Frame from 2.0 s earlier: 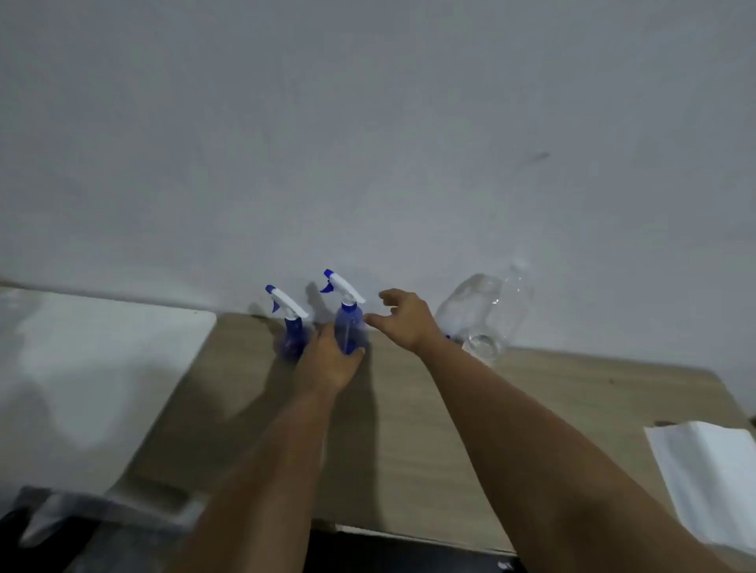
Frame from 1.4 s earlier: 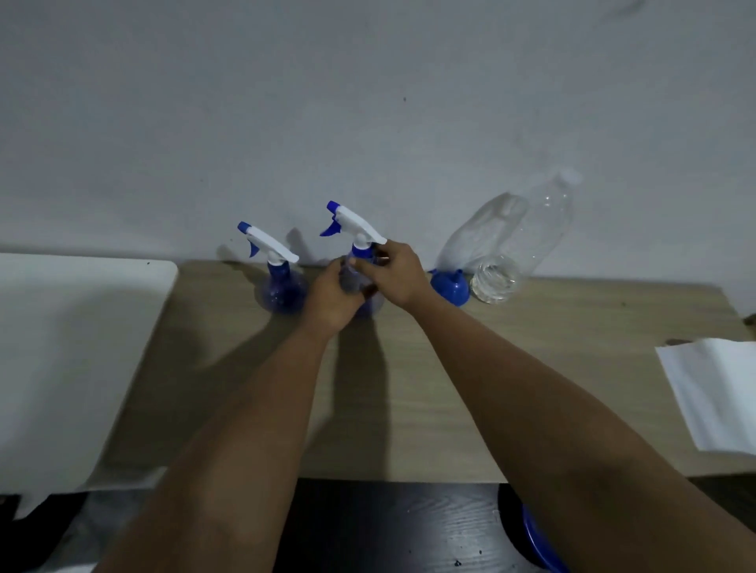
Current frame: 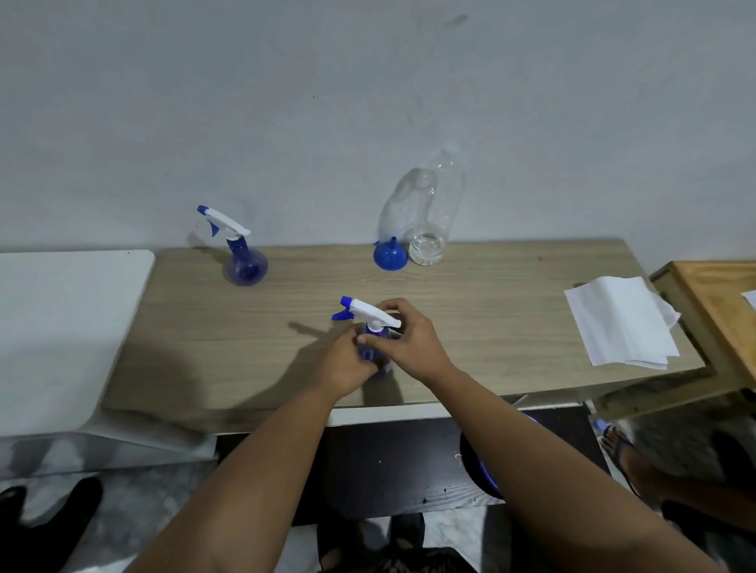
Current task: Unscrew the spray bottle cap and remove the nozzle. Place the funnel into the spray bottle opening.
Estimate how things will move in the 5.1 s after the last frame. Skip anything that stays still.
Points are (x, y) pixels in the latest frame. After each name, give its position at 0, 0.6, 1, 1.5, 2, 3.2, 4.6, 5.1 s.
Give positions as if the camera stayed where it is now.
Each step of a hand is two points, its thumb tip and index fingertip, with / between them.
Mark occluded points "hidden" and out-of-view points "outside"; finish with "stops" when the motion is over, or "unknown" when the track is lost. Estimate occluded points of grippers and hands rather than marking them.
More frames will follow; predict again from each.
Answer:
tall translucent blue spray bottle: (374, 351) (376, 352) (378, 358) (376, 357) (377, 354) (385, 347) (358, 255) (369, 274)
white and blue trigger nozzle with tube: (370, 313) (371, 318) (372, 321) (374, 320) (383, 305) (424, 353) stops
blue funnel: (390, 254) (390, 254) (390, 254) (390, 254) (390, 254) (390, 254) (377, 254) (383, 216)
left hand: (375, 366)/(379, 340) (379, 363)/(383, 341) (377, 364)/(382, 344) (376, 366)/(379, 350) (390, 366)/(381, 344) (390, 359)/(381, 336) (370, 279)/(359, 260) (380, 295)/(367, 277)
right hand: (362, 339)/(376, 321) (367, 339)/(377, 326) (366, 340)/(378, 320) (367, 338)/(377, 319) (381, 325)/(377, 314) (433, 364)/(438, 363) (381, 266)/(386, 250) (370, 219)/(384, 205)

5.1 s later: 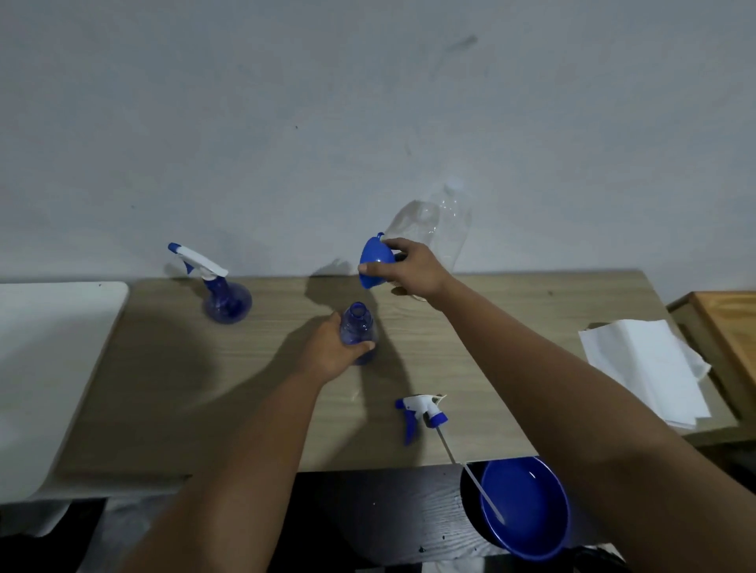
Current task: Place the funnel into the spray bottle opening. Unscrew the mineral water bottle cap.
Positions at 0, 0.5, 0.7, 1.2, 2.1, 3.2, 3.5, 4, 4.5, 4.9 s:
tall translucent blue spray bottle: (358, 331) (371, 343) (372, 349) (372, 356) (369, 369) stops
blue funnel: (376, 261) (370, 287) (367, 299) (371, 313) (373, 331) stops
clear plastic water bottle: (446, 233) (446, 233) (446, 233) (446, 233) (446, 233) (473, 341) (477, 344) stops
small white bottle cap: (455, 185) (455, 185) (455, 185) (455, 185) (455, 185) (520, 279) (527, 294) (532, 298) (542, 302) (553, 303)
left hand: (372, 346)/(358, 324) (383, 354)/(370, 335) (385, 354)/(377, 335) (383, 358)/(376, 339) (320, 298)/(309, 272) (529, 330)/(495, 283) (529, 343)/(490, 293) stops
right hand: (360, 267)/(378, 245) (363, 315)/(388, 271) (361, 332)/(386, 279) (359, 340)/(382, 290) (462, 233)/(470, 224) (498, 284)/(509, 265) (496, 298)/(513, 292) (506, 302)/(517, 293) (506, 308)/(517, 285) (511, 302)/(519, 288)

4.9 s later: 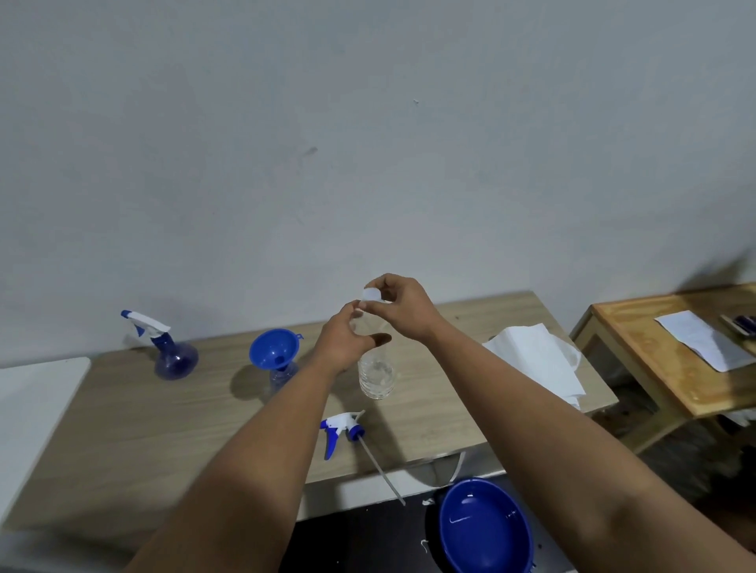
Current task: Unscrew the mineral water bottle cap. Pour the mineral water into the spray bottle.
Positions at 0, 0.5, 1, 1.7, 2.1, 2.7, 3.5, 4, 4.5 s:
clear plastic water bottle: (374, 352) (374, 346) (374, 344) (343, 316) (334, 373) (352, 389) (351, 387) stops
small white bottle cap: (371, 295) (421, 378) (419, 389) (416, 404) stops
left hand: (391, 335)/(363, 304) (392, 335)/(364, 303) (391, 333)/(356, 296) (289, 328)/(269, 301) (285, 376)/(268, 342) stops
right hand: (363, 306)/(368, 296) (414, 389)/(418, 380) (368, 379)/(396, 332) (325, 313)/(349, 277) (305, 360)/(317, 333) (325, 386)/(334, 358) (324, 389)/(343, 362) stops

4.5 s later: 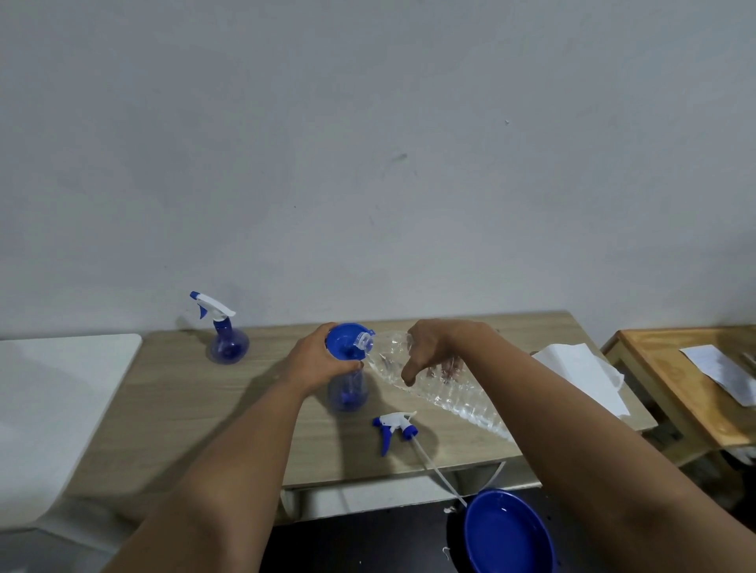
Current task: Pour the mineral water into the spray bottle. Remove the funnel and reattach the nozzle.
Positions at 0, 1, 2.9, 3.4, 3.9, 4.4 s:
blue funnel: (347, 341) (350, 340) (342, 343) (368, 326) (371, 361) (376, 362)
clear plastic water bottle: (441, 382) (426, 325) stops
left hand: (362, 369)/(348, 332) (365, 364)/(348, 329) (362, 391)/(349, 375) (357, 389)/(349, 363) (351, 393)/(346, 366) (346, 403)/(345, 377)
right hand: (408, 386)/(421, 364) (413, 322)/(429, 295) (344, 369)/(348, 332) (360, 342)/(383, 317) (361, 376)/(380, 362) (405, 427)/(416, 422)

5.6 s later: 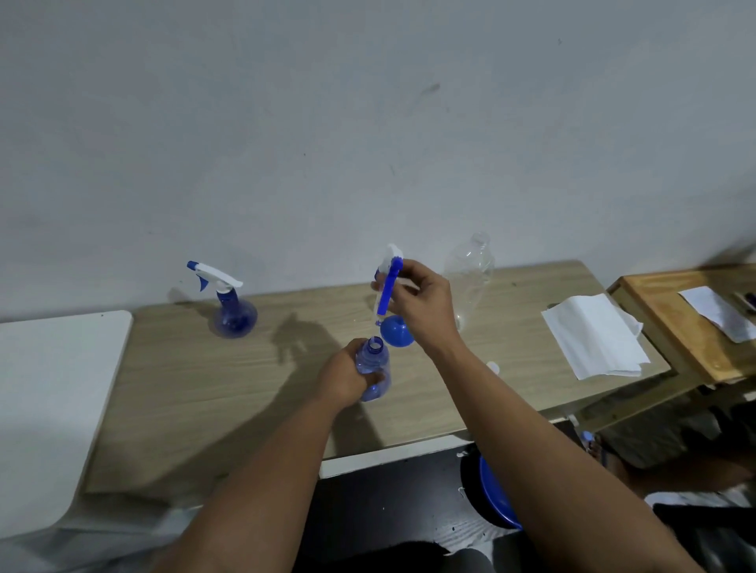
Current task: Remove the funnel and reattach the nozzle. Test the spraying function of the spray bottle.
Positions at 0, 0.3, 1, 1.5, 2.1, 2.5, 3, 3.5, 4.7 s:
tall translucent blue spray bottle: (373, 369) (372, 375) (371, 376) (373, 376) (375, 380) (378, 379) (392, 379) (393, 372) (424, 465)
white and blue trigger nozzle with tube: (391, 269) (371, 336) (374, 340) (375, 341) (377, 343) (379, 344) (390, 324) (377, 301) (364, 395)
left hand: (378, 377)/(376, 352) (381, 377)/(379, 349) (377, 367)/(376, 347) (379, 370)/(378, 349) (377, 376)/(378, 351) (372, 386)/(373, 359) (411, 394)/(385, 367) (371, 398)/(321, 359) (319, 424)/(280, 408)
right hand: (386, 281)/(384, 272) (378, 350)/(370, 334) (380, 359)/(381, 343) (379, 360)/(382, 337) (376, 357)/(373, 339) (380, 359)/(377, 346) (370, 347)/(402, 335) (354, 313)/(338, 307) (355, 417)/(365, 417)

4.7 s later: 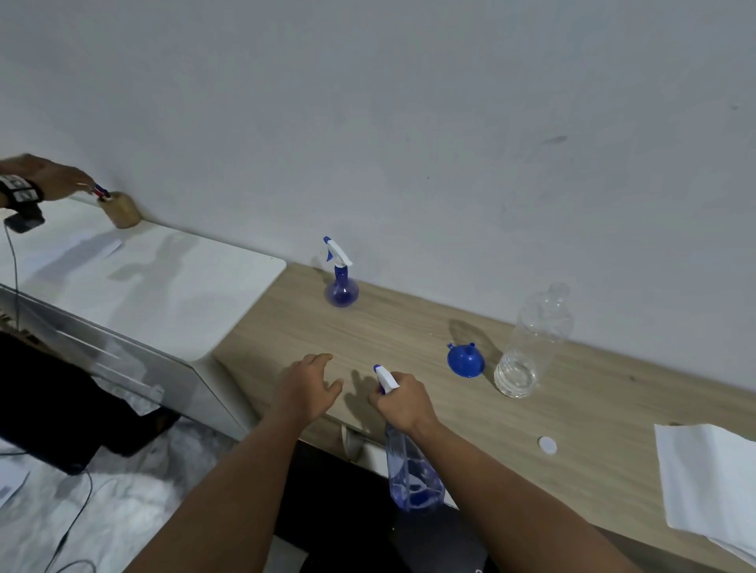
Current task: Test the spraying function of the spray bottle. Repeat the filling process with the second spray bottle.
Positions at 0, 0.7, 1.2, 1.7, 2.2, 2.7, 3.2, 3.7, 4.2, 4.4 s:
tall translucent blue spray bottle: (412, 473) (411, 473) (397, 459) (380, 333) (392, 286) (386, 297) stops
white and blue trigger nozzle with tube: (386, 379) (381, 378) (363, 366) (376, 268) (391, 241) (388, 253) stops
round dark blue spray bottle: (341, 281) (341, 281) (341, 281) (341, 281) (341, 281) (341, 281) (343, 283) (335, 285) (406, 342) (443, 378)
left hand: (343, 381)/(329, 360) (335, 382)/(322, 358) (320, 365)/(311, 343) (377, 350)/(375, 320) (396, 292)/(388, 278) (376, 304)/(374, 292) (342, 302)/(334, 279) (336, 303)/(339, 287) (409, 370)/(411, 343) (442, 403)/(448, 384)
right hand: (374, 396)/(383, 402) (367, 396)/(376, 400) (352, 382)/(363, 382) (367, 279)/(369, 278) (383, 263)/(393, 254) (379, 274)/(395, 267) (342, 289)/(354, 278) (329, 278)/(335, 277) (403, 339)/(412, 332) (437, 373)/(452, 367)

